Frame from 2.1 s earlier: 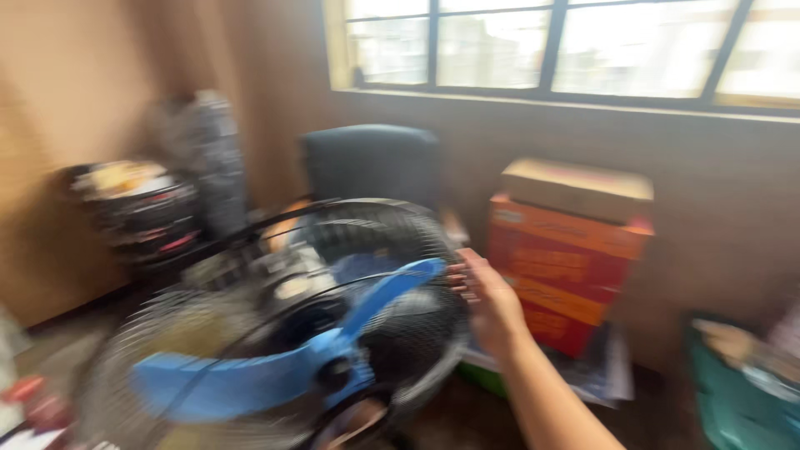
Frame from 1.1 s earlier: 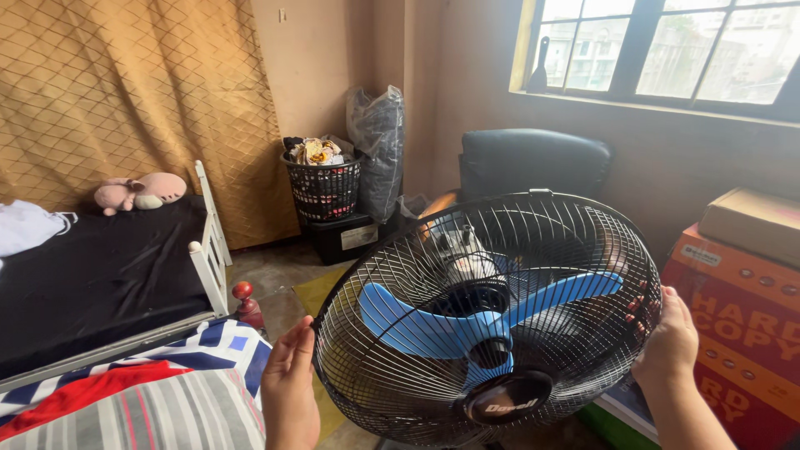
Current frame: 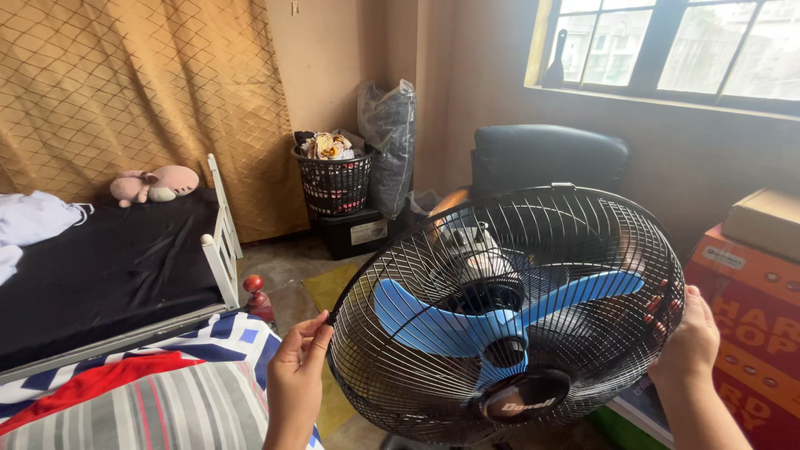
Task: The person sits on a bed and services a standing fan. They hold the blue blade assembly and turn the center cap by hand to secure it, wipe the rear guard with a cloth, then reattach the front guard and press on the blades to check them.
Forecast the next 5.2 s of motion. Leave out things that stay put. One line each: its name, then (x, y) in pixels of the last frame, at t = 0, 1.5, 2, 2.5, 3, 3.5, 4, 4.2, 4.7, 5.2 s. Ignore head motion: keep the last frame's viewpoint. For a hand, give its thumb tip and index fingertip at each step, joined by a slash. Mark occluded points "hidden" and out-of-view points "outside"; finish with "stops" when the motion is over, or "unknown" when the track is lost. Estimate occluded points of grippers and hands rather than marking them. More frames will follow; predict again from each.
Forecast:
black standing fan with wire guard and blue blades: (502, 315) (461, 304) (478, 288) (500, 282) (545, 268) (531, 273) (517, 278) stops
left hand: (327, 333)/(327, 320) (322, 271)/(311, 258) unknown
right hand: (694, 291)/(674, 281) (695, 308)/(682, 294) (680, 308)/(675, 299) (681, 304)/(679, 295) (690, 302)/(687, 296) (676, 303)/(668, 297) (672, 316)/(657, 299) (663, 335)/(658, 311) (669, 316)/(646, 308) (671, 318)/(660, 311)

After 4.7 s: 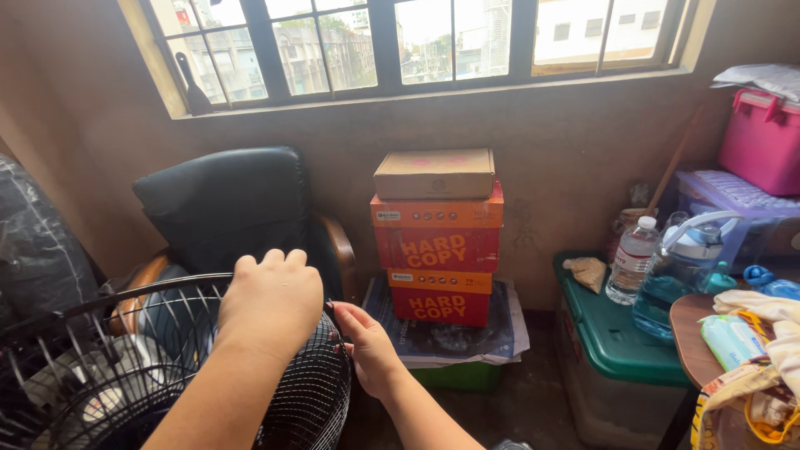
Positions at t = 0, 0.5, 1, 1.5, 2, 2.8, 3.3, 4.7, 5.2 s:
black standing fan with wire guard and blue blades: (156, 385) (158, 389) (144, 411) (123, 438) (153, 449) (195, 425) outside (130, 441) (125, 446)
left hand: (299, 303)/(298, 297) (303, 302)/(299, 298) (312, 297)/(308, 292) (290, 295)/(278, 281) outside outside outside outside outside
right hand: (339, 307)/(326, 307) (340, 308)/(332, 306) (340, 306)/(333, 305) (346, 300)/(334, 302) (355, 291)/(343, 291) (354, 290)/(341, 292) (342, 286)/(335, 300) (337, 437)/outside (325, 437)/outside

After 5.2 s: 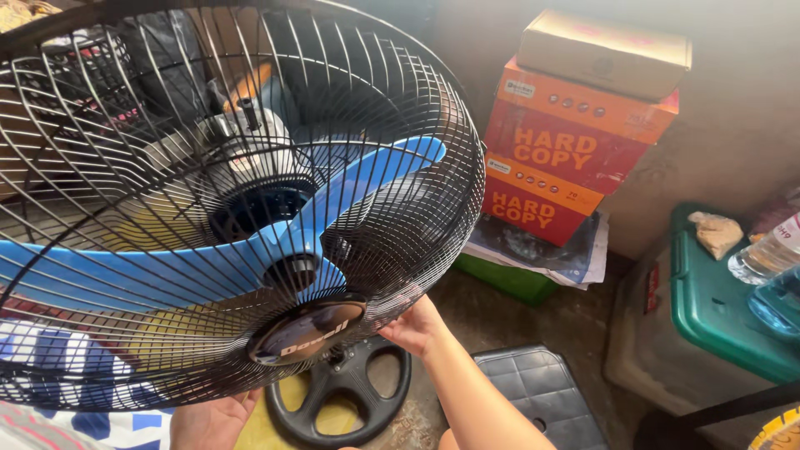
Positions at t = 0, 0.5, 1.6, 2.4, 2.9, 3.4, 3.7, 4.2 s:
left hand: (203, 350)/(235, 342) (209, 342)/(236, 338) (265, 372)/(287, 344) (269, 351)/(281, 328) (376, 324)/(380, 305) (374, 326)/(377, 306) (372, 330)/(370, 309) (381, 330)/(377, 308)
right hand: (395, 277)/(374, 285) (403, 282)/(385, 288) (389, 271)/(377, 271) (388, 283)/(390, 274) (387, 279)/(379, 277) (427, 273)/(375, 266) (424, 283)/(372, 273) (425, 282)/(385, 270)

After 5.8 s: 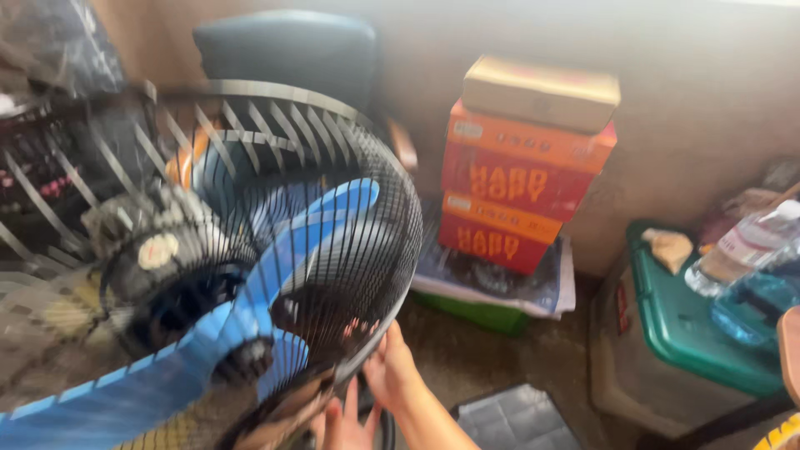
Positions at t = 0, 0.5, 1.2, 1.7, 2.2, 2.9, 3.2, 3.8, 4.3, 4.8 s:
black standing fan with wire guard and blue blades: (194, 288) (213, 270) (215, 271) (218, 268) (198, 278) (148, 347) (105, 408) (94, 420) (100, 421) (174, 330)
left hand: (336, 378)/(319, 351) (418, 341)/(410, 304) (395, 188)/(389, 187) (399, 188)/(391, 185) (403, 191)/(397, 178) (97, 135)/(116, 127) outside outside outside outside
right hand: (388, 308)/(360, 310) (423, 217)/(403, 201) (424, 209)/(407, 212) (416, 207)/(406, 208) (413, 202)/(400, 196) (229, 149)/(205, 116) (195, 123)/(172, 103) outside outside outside

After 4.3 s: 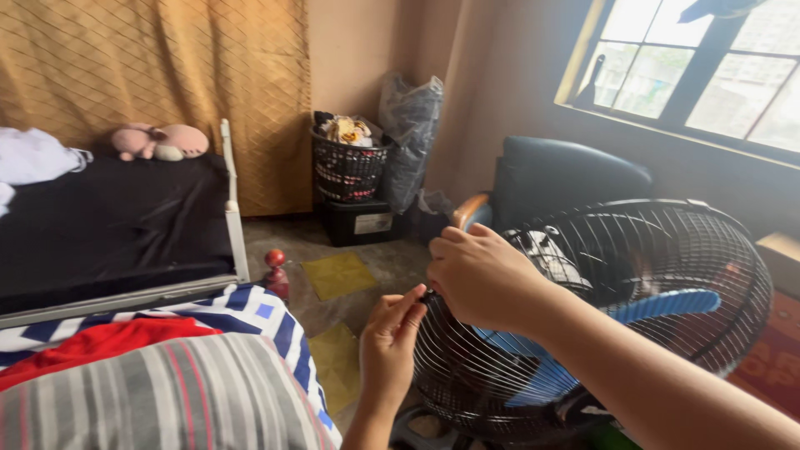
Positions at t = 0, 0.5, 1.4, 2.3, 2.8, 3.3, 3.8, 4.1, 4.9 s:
black standing fan with wire guard and blue blades: (588, 323) (580, 306) (573, 319) (566, 310) (558, 309) (555, 308) (546, 305) stops
left hand: (422, 309)/(421, 287) (405, 380)/(405, 358) (456, 421)/(467, 414) (436, 402)/(449, 395) (467, 411)/(458, 389) (474, 432)/(450, 392) (486, 432)/(457, 387) (456, 423)/(449, 395) (443, 415)/(439, 393)
right hand: (440, 290)/(447, 292) (451, 436)/(439, 426) (557, 437)/(487, 401) (541, 407)/(508, 377) (547, 411)/(509, 378) (555, 412)/(518, 372) (538, 417)/(510, 383) (521, 410)/(504, 396) (525, 409)/(500, 400)

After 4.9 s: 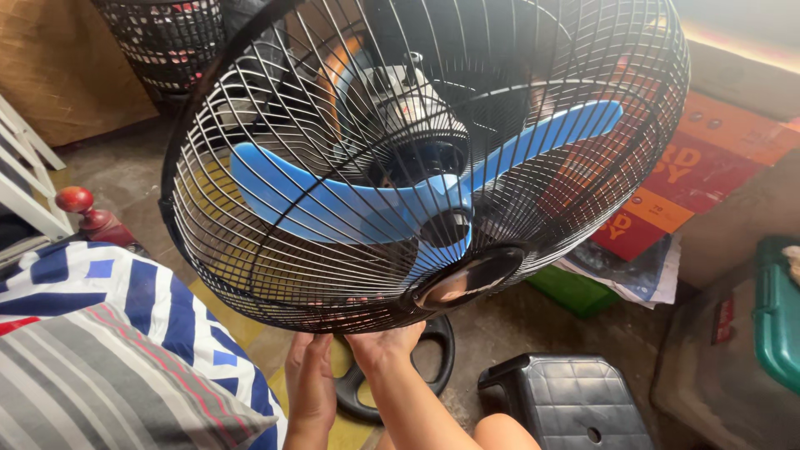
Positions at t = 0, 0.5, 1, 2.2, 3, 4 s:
black standing fan with wire guard and blue blades: (428, 169) (427, 161) (427, 158) (429, 158) (444, 162) (368, 178)
left hand: (323, 330)/(321, 303) (262, 329)/(252, 283) (492, 123)/outside (305, 322)/(250, 270) (299, 316)/(245, 261) (213, 280)/(180, 239)
right hand: (419, 287)/(390, 288) (367, 307)/(318, 305) (379, 296)/(334, 285) (385, 303)/(332, 299) (380, 302)/(334, 298) (534, 257)/(501, 248)

